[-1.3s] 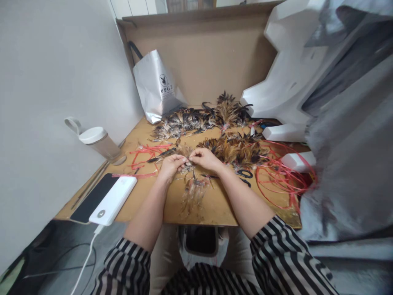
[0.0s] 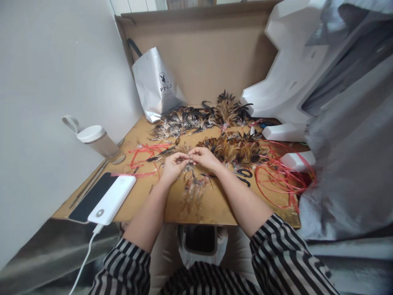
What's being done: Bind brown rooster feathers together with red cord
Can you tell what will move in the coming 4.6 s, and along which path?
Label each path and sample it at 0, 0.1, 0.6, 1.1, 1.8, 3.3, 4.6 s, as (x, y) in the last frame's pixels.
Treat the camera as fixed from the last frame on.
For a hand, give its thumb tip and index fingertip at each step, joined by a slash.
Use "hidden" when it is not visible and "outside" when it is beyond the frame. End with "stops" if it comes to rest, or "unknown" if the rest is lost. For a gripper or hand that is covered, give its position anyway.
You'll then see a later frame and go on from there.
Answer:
left hand: (190, 161)/(189, 159) (189, 161)/(188, 158) (185, 159)/(187, 157) (185, 159)/(186, 156) (186, 158)/(185, 157) (183, 154)/(188, 156) (189, 158)/(185, 158)

